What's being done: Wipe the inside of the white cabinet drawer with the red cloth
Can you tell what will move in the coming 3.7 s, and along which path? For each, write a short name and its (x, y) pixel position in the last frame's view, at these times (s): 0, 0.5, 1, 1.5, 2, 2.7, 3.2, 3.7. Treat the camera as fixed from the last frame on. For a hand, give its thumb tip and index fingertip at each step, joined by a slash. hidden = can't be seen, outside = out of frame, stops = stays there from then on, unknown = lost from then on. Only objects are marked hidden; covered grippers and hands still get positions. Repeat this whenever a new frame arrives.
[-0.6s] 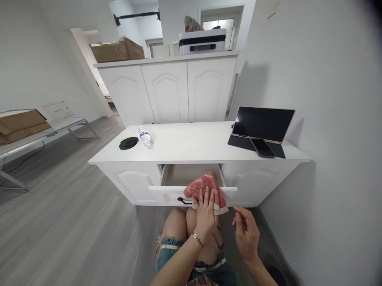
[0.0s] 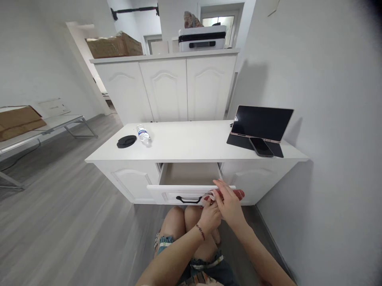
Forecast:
red patterned cloth: (211, 196) (216, 201) (204, 204) (169, 199) (172, 190) (198, 194) (163, 189) (147, 216)
white drawer with black handle: (190, 195) (190, 195) (191, 192) (191, 190) (192, 190) (191, 189) (191, 189) (190, 183)
right hand: (216, 191)/(212, 182) (203, 187)/(200, 182) (209, 186)/(204, 183) (207, 183)/(204, 181) (209, 181)/(205, 179) (212, 180)/(206, 177) (205, 186)/(204, 180) (205, 176)/(204, 170)

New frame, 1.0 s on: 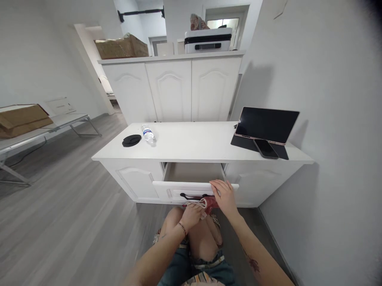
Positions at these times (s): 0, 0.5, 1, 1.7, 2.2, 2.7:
red patterned cloth: (208, 204) (172, 198) (176, 189) (202, 193) (167, 188) (151, 214)
white drawer with black handle: (195, 191) (195, 189) (196, 190) (195, 188) (195, 189) (194, 182)
left hand: (201, 212)/(206, 208) (168, 207)/(177, 199) (177, 202)/(181, 188) (198, 204)/(207, 191) (169, 200)/(172, 187) (150, 216)/(150, 209)
right hand: (213, 186)/(209, 183) (211, 182)/(208, 181) (214, 181)/(209, 179) (217, 180)/(210, 177) (210, 186)/(208, 179) (210, 176)/(208, 170)

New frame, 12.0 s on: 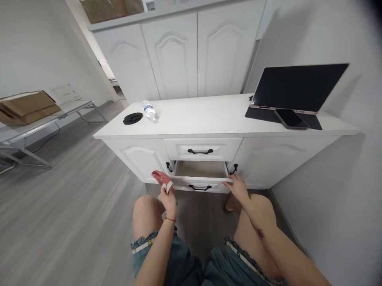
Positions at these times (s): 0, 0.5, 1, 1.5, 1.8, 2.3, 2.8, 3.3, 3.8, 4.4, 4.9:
red patterned cloth: (162, 180) (193, 176) (219, 180) (210, 186) (195, 186) (184, 188) (199, 187) (217, 186) (199, 184) (166, 179) (149, 186)
white drawer with black handle: (200, 184) (205, 182) (204, 182) (203, 182) (204, 181) (203, 180) (205, 178) (205, 177) (204, 178) (202, 179) (201, 179)
left hand: (172, 188)/(170, 183) (198, 190)/(201, 174) (220, 194)/(229, 184) (208, 196)/(215, 191) (189, 195)/(198, 188) (189, 191)/(183, 184) unknown
right hand: (224, 179)/(227, 179) (242, 175)/(237, 175) (246, 175)/(240, 176) (244, 176)/(239, 175) (239, 176)/(235, 175) (227, 179)/(224, 176) (227, 178)/(223, 175) (226, 176)/(223, 174) (225, 175)/(222, 176) (220, 177)/(219, 175) (199, 189)/(196, 188)

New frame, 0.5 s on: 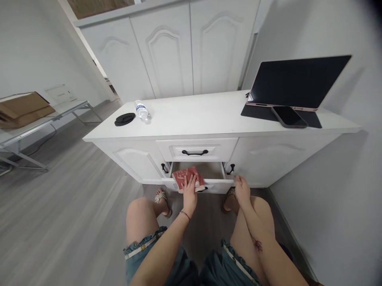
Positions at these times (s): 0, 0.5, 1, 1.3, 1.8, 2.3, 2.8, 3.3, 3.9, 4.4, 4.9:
red patterned cloth: (188, 178) (215, 181) (206, 188) (190, 188) (179, 190) (195, 189) (212, 188) (195, 186) (160, 183) (142, 190) (141, 192)
white drawer with black handle: (199, 185) (198, 185) (197, 185) (198, 185) (197, 183) (198, 181) (198, 181) (197, 181) (195, 183) (195, 182) (194, 171)
left hand: (193, 193)/(196, 176) (216, 196)/(225, 186) (204, 198)/(211, 193) (184, 198)/(194, 190) (185, 193)/(179, 186) unknown
right hand: (238, 177)/(233, 176) (242, 177)/(237, 177) (240, 177)/(235, 176) (235, 178)/(231, 177) (222, 181)/(220, 178) (223, 180)/(219, 176) (221, 178)/(219, 176) (220, 177)/(218, 177) (215, 179)/(214, 177) (195, 191)/(192, 190) (194, 180)/(192, 179)

